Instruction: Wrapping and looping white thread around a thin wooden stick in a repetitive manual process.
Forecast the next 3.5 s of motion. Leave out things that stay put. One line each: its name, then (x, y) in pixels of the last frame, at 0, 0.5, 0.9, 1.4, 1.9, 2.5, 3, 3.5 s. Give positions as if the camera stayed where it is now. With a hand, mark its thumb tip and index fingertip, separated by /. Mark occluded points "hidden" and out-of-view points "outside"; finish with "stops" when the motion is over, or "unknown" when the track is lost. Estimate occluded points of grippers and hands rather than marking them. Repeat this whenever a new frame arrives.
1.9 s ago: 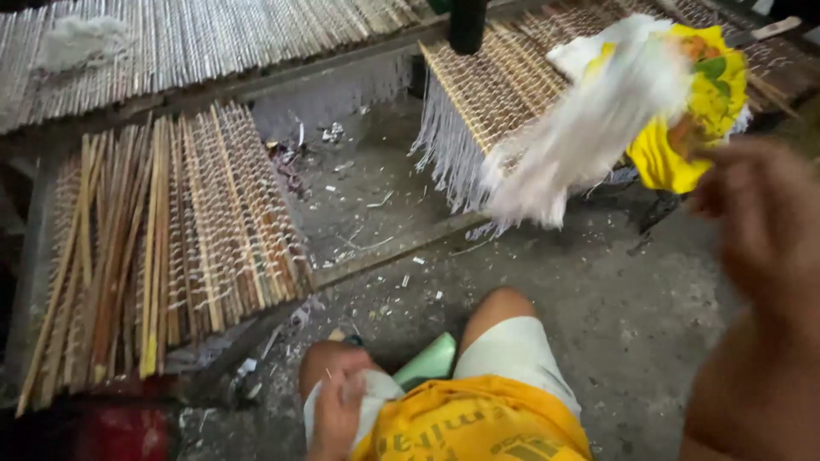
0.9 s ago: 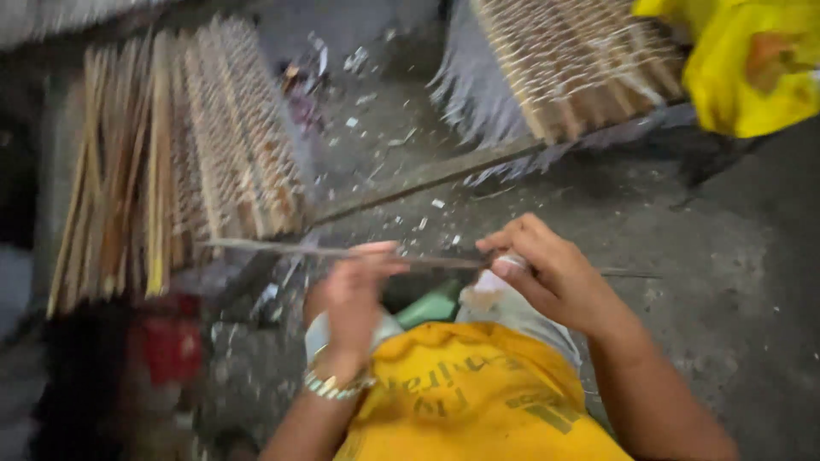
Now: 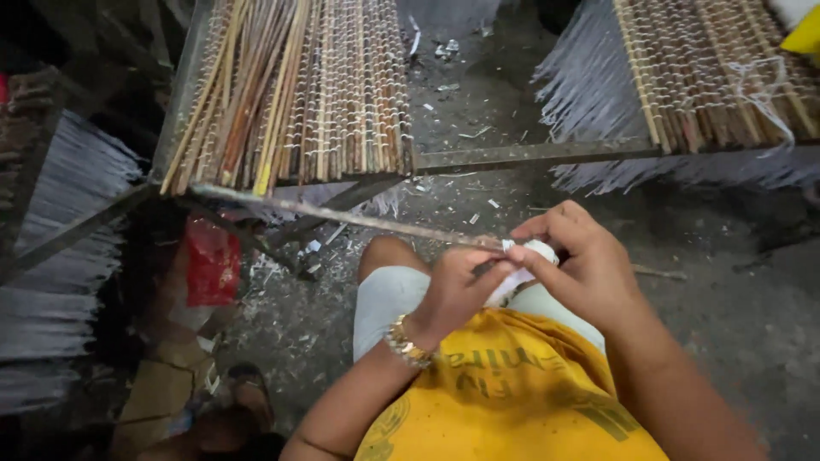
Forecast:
thin wooden stick: (438, 236) (461, 225) (460, 220) (460, 220) (476, 219) (515, 188) (497, 196) (463, 195)
bundle of white threads: (528, 261) (526, 260) (518, 263) (521, 262) (531, 259) (551, 243) (545, 241) (506, 245)
left hand: (522, 261)/(523, 257) (517, 267)/(517, 258) (477, 238)/(482, 244) (483, 245)/(491, 245) (479, 246)/(480, 213) (459, 275)/(464, 301) (444, 217)/(452, 212) (376, 186)/(387, 206)
right hand: (516, 255)/(518, 237) (540, 233)/(536, 243) (528, 244)/(527, 231) (530, 248)/(544, 246) (555, 237)/(539, 219) (561, 204)/(557, 188) (548, 212)/(544, 203) (526, 219)/(522, 204)

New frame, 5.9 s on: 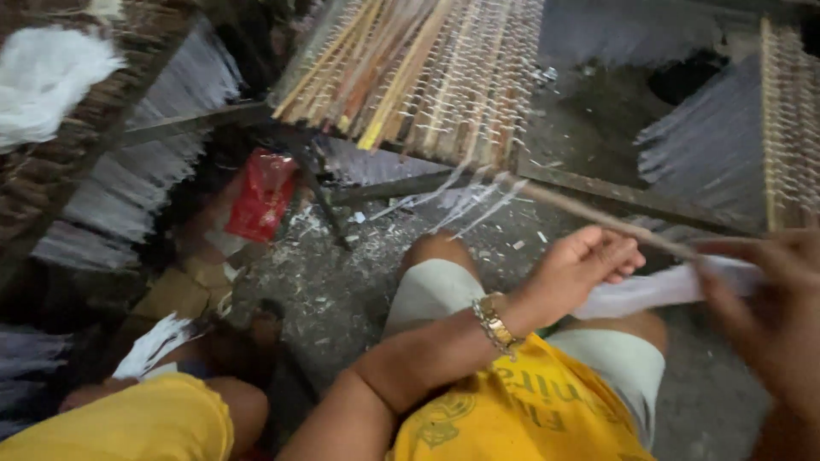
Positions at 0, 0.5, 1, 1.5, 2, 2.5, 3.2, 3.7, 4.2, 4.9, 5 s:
thin wooden stick: (583, 211) (525, 215) (530, 201) (528, 200) (526, 196) (524, 193) (530, 208) (517, 185) (525, 186) (598, 144) (565, 164)
bundle of white threads: (666, 287) (637, 308) (651, 301) (631, 297) (633, 297) (649, 295) (641, 305) (631, 300) (631, 303) (675, 289) (668, 281)
left hand: (627, 245)/(635, 251) (630, 299)/(632, 294) (633, 297)/(604, 295) (615, 276)/(614, 285) (622, 282)/(609, 298) (626, 289)/(633, 287) (544, 226)/(566, 219) (563, 234)/(575, 259) (473, 177)/(481, 191) (480, 247)/(476, 258) (552, 253)/(558, 245)
right hand: (700, 270)/(702, 241) (684, 291)/(664, 278) (654, 293)/(659, 281) (663, 288)/(664, 289) (663, 286)/(657, 279) (687, 274)/(657, 271) (658, 289)/(665, 281) (662, 278)/(663, 270) (678, 280)/(684, 270) (724, 254)/(720, 246) (729, 252)/(726, 241)

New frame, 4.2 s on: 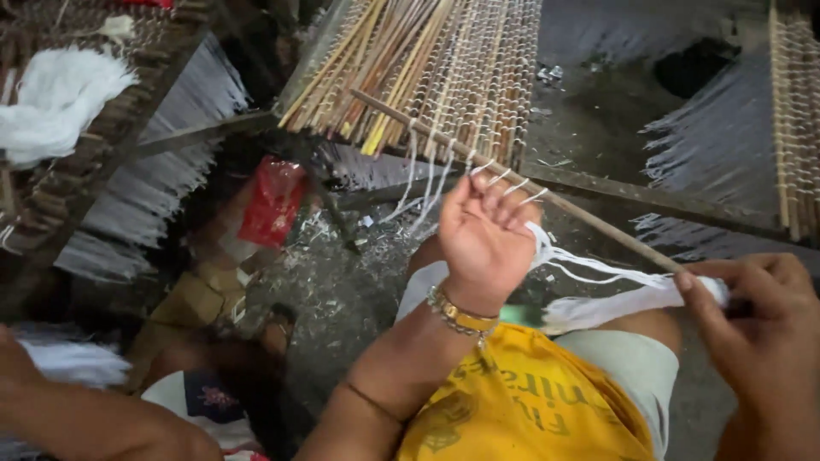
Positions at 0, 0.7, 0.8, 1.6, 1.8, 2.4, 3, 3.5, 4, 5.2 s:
thin wooden stick: (525, 184) (600, 140) (567, 162) (473, 167) (474, 160) (483, 160) (466, 160) (476, 174) (456, 155) (567, 116)
bundle of white threads: (637, 301) (684, 287) (676, 278) (626, 294) (645, 290) (631, 297) (631, 297) (630, 306) (633, 297) (713, 294)
left hand: (470, 178)/(478, 191) (485, 248)/(481, 258) (557, 252)/(563, 243) (582, 250)/(599, 260) (628, 292)/(627, 278) (573, 240)/(588, 240) (620, 280)/(627, 283) (549, 232)/(557, 243) (566, 231)/(570, 261) (436, 249)/(447, 271)
right hand: (684, 276)/(691, 266) (734, 249)/(730, 241) (739, 247)/(735, 236) (673, 281)/(694, 320) (666, 277)/(706, 323) (669, 279)/(678, 309) (671, 280)/(663, 302) (688, 292)/(659, 277) (658, 279)/(657, 259) (800, 240)/(799, 232)

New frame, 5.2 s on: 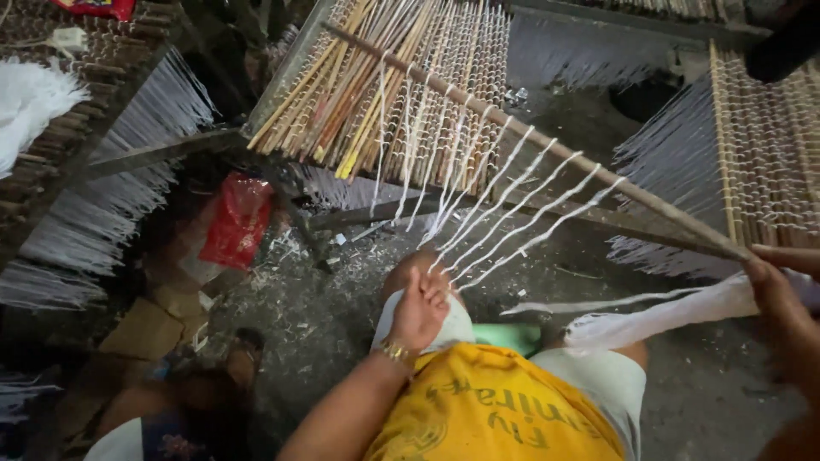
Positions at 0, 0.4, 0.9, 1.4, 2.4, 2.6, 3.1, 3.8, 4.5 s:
thin wooden stick: (538, 138) (474, 213) (425, 211) (413, 168) (416, 174) (417, 179) (401, 181) (432, 171) (410, 167)
bundle of white threads: (679, 310) (641, 323) (629, 330) (609, 326) (645, 336) (612, 342) (617, 340) (623, 336) (619, 334)
left hand: (412, 268)/(423, 290) (599, 303)/(600, 311) (608, 322)/(567, 332) (622, 344)/(607, 307) (621, 332)/(626, 336) (522, 265)/(538, 282) (627, 343)/(618, 325) (572, 292)/(575, 284) (576, 282)/(579, 314)
right hand: (754, 258)/(752, 250) (703, 319)/(681, 279) (677, 315)/(644, 307) (661, 312)/(640, 303) (625, 319)/(640, 320) (629, 322)/(648, 328) (639, 325)/(633, 311) (658, 318)/(653, 312) (637, 313)/(642, 306)

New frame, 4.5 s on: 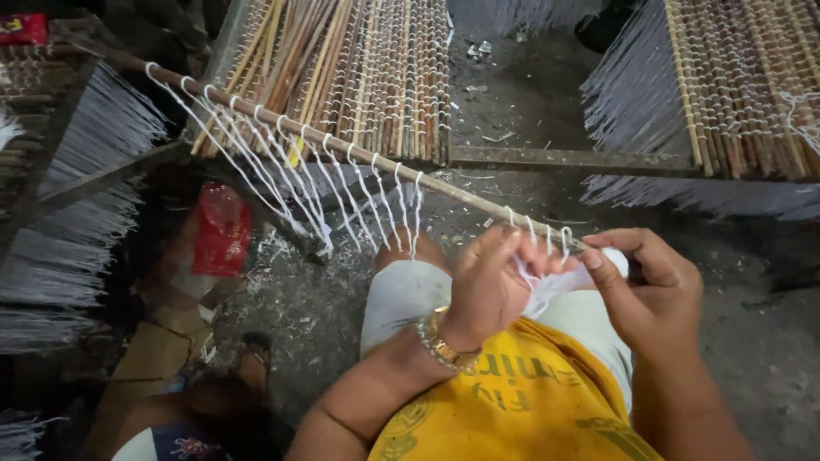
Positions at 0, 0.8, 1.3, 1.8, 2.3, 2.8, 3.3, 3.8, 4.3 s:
thin wooden stick: (340, 146) (403, 129) (430, 108) (374, 134) (349, 137) (347, 151) (344, 141) (340, 142) (358, 175)
bundle of white threads: (574, 277) (594, 254) (597, 241) (574, 268) (571, 267) (572, 274) (572, 268) (588, 264) (561, 269)
left hand: (521, 234)/(527, 264) (423, 194)/(444, 234) (497, 260)/(503, 264) (556, 247)/(567, 238) (552, 256)/(552, 233) (515, 230)/(532, 240) (549, 247)/(559, 255) (569, 270)/(579, 273) (539, 240)/(555, 239)
right hand: (588, 253)/(592, 245) (629, 213)/(636, 214) (671, 208)/(665, 195) (614, 243)/(604, 233) (606, 246)/(595, 236) (597, 247)/(607, 253) (585, 247)/(594, 247) (588, 253)/(595, 238) (582, 256)/(574, 244)

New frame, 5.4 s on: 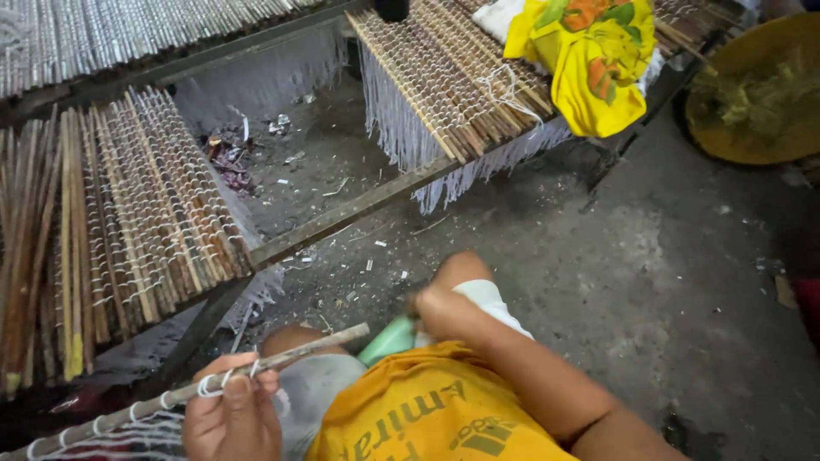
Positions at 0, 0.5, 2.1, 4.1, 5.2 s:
thin wooden stick: (96, 426) (107, 368) (113, 342) hidden hidden
bundle of white threads: (477, 301) (412, 333) stops
left hand: (235, 375)/(246, 358) (340, 323)/(347, 304) (373, 316)/(372, 315) (283, 253)/(292, 267) (328, 352)/(337, 364)
right hand: (420, 330)/(414, 320) (352, 316)/(339, 301) (372, 309)/(372, 287) unknown

